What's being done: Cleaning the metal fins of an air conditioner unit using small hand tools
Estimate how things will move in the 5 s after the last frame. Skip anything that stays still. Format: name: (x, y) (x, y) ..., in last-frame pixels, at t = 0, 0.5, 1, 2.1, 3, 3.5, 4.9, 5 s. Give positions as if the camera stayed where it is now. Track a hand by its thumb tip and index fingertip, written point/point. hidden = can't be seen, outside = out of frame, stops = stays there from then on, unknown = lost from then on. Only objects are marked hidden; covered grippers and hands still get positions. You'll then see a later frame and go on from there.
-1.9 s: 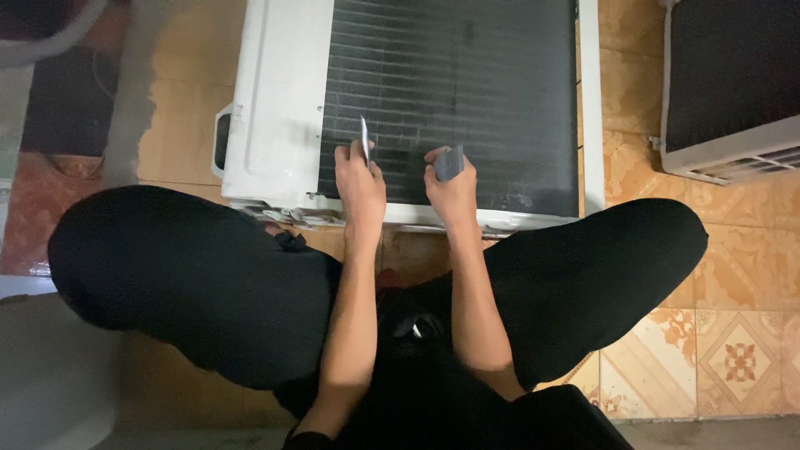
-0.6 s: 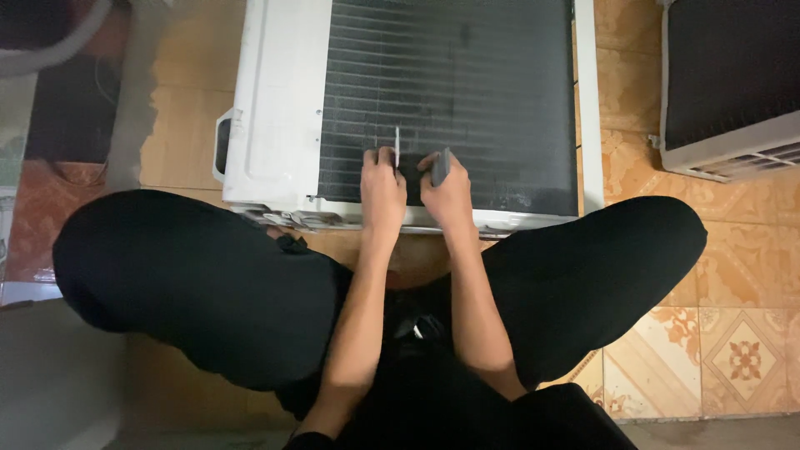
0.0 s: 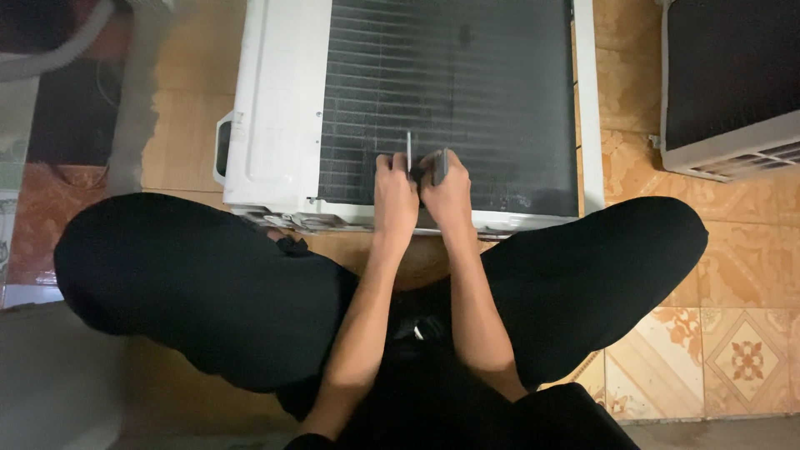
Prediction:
thin metal scraper with white and blue label: (409, 151) (411, 150) (422, 150) (422, 155) (433, 157) (442, 161) (425, 148) (424, 148)
plain gray metal scraper: (440, 167) (444, 165) (446, 160) (456, 156) (455, 157) (459, 155) stops
left hand: (409, 181)/(407, 164) (414, 173)/(409, 155) (411, 173)/(415, 153) (416, 187)/(417, 144) (424, 185)/(432, 152) (434, 184)/(443, 140) (423, 175)/(423, 141) (425, 176)/(424, 141)
right hand: (431, 173)/(425, 167) (431, 167)/(427, 164) (429, 169)/(429, 163) (442, 160)/(435, 155) (440, 163)/(446, 157) (442, 167)/(451, 152) (450, 159)/(448, 151) (447, 159)/(447, 151)

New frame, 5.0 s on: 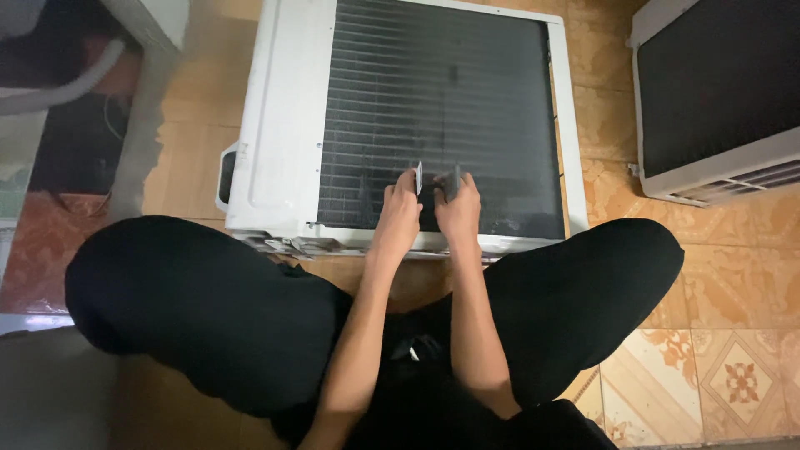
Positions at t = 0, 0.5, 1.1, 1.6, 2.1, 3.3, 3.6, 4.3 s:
plain gray metal scraper: (452, 184) (450, 182) (450, 182) (449, 181) (448, 179) (454, 175) (465, 175) (467, 173)
right hand: (439, 189)/(439, 182) (439, 189)/(438, 183) (437, 189)/(436, 182) (428, 186)/(438, 176) (428, 188)/(436, 177) (439, 181)/(441, 173) (447, 177)/(446, 170) (452, 174)/(452, 166)

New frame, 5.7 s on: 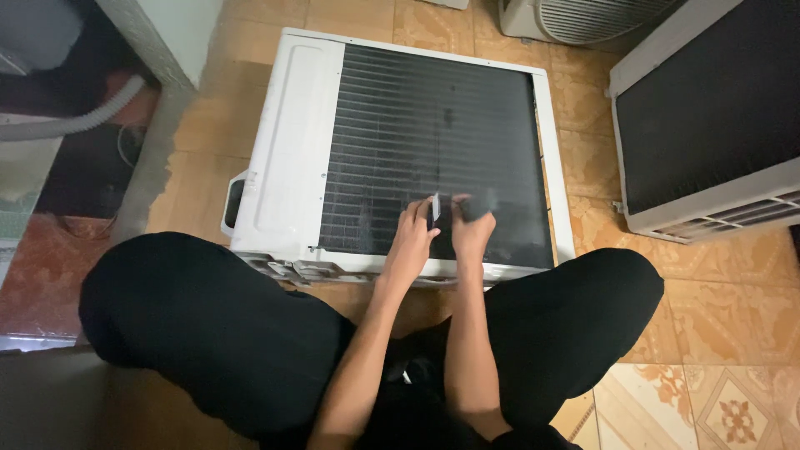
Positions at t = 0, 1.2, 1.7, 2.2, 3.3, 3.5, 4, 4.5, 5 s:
thin metal scraper with white and blue label: (435, 209) (445, 212) (452, 212) (447, 208) (452, 208) (447, 210) (455, 211) stops
plain gray metal scraper: (476, 205) (483, 207) (488, 207) (488, 207) (486, 205) (487, 206) (488, 205) (498, 208) (487, 207)
left hand: (442, 228)/(432, 199) (448, 235)/(439, 207) (454, 238)/(445, 206) (454, 236)/(443, 207) (456, 236)/(448, 194) (454, 230)/(444, 191) (461, 232)/(448, 199) stops
right hand: (456, 201)/(455, 199) (466, 205)/(470, 202) (471, 210)/(476, 208) (467, 210)/(477, 211) (471, 208)/(475, 204) (473, 209)/(475, 205) (471, 209)/(478, 206) (480, 204)/(487, 205) (472, 211)/(483, 213)

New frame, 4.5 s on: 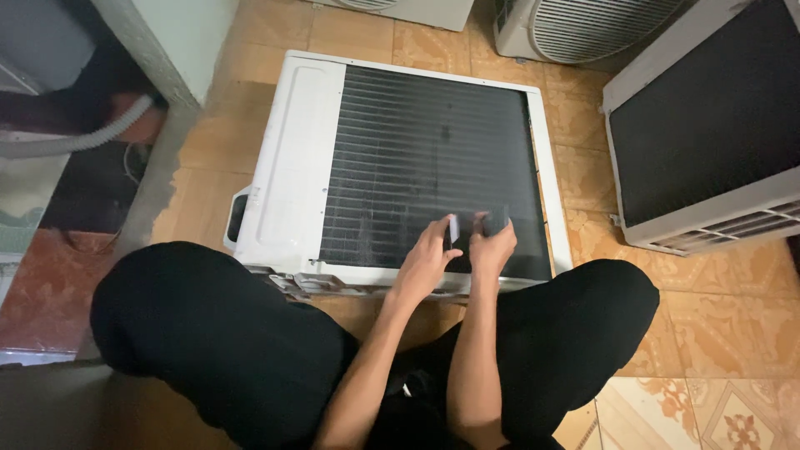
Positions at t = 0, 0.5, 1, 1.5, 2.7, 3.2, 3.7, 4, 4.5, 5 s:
thin metal scraper with white and blue label: (454, 229) (456, 229) (459, 231) (455, 229) (412, 208) (415, 211) (409, 208) (411, 208) (402, 205) (402, 206)
plain gray metal scraper: (495, 221) (484, 221) (487, 223) (493, 223) (469, 220) (469, 220) (463, 218) (461, 218) (458, 217) (453, 218)
left hand: (462, 248)/(447, 215) (462, 249)/(448, 216) (465, 251)/(453, 216) (465, 248)/(451, 213) (415, 228)/(410, 199) (414, 231)/(411, 211) (408, 231)/(407, 214) (408, 231)/(408, 213) (404, 230)/(402, 213) (403, 228)/(400, 211)
right hand: (477, 218)/(485, 218) (469, 225)/(481, 227) (472, 226)/(484, 227) (478, 223)/(489, 227) (457, 225)/(458, 221) (458, 219)/(462, 222) (449, 217)/(453, 214) (445, 217)/(452, 213) (442, 218)/(446, 213) (436, 219)/(437, 213)

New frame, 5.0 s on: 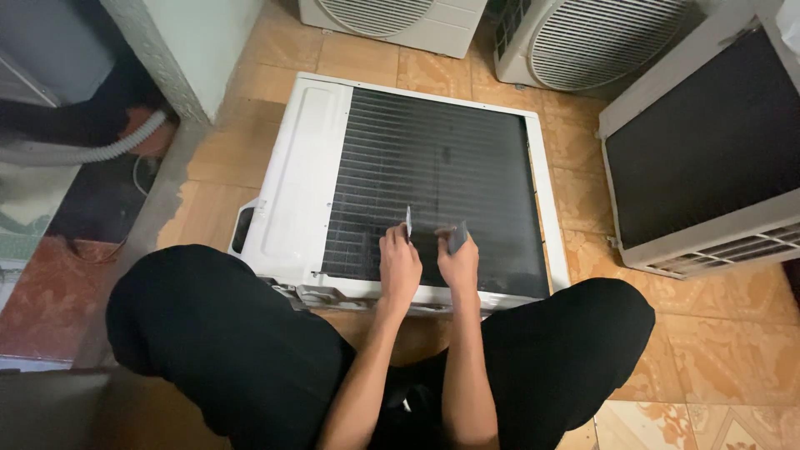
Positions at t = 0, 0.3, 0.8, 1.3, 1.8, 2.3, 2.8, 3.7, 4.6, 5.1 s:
thin metal scraper with white and blue label: (408, 224) (417, 228) (403, 218) (406, 219) (395, 217) (402, 221) (392, 219) stops
plain gray metal scraper: (456, 238) (452, 239) (454, 239) (442, 239) (437, 241) (437, 240) (439, 243) (429, 243) stops
right hand: (440, 238)/(441, 232) (437, 238)/(442, 235) (440, 237)/(434, 231) (432, 240)/(430, 237) (427, 241)/(423, 236) (427, 240)/(425, 237) (431, 240)/(423, 237) (419, 244)/(412, 240) stops

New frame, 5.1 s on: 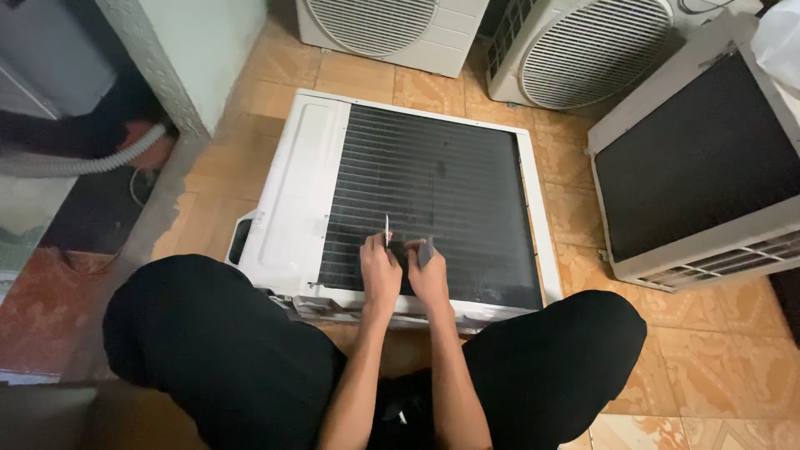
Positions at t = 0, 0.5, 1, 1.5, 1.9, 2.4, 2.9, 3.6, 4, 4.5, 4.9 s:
thin metal scraper with white and blue label: (386, 231) (380, 231) (386, 229) (384, 229) (383, 230) (388, 223) (381, 218) (393, 214) (377, 205) (384, 208) (398, 208)
plain gray metal scraper: (425, 251) (424, 252) (414, 252) (413, 252) (415, 252) (410, 249) (444, 230) (447, 225) (437, 222) stops
left hand: (389, 252)/(390, 238) (386, 248)/(387, 237) (385, 252)/(388, 239) (383, 250)/(383, 237) (385, 248)/(382, 228) (390, 242)/(390, 225) (393, 236)/(391, 214) (401, 232)/(400, 220) (400, 211)/(396, 202) (381, 216)/(394, 195) (407, 218)/(408, 200)
right hand: (413, 252)/(406, 247) (412, 251)/(403, 246) (405, 253)/(399, 252) (401, 255)/(401, 250) (404, 252)/(399, 249) (389, 244)/(391, 246) (426, 223)/(421, 221) (416, 227)/(422, 215) (419, 219)/(421, 206) (430, 211)/(426, 223) (430, 210)/(426, 222)

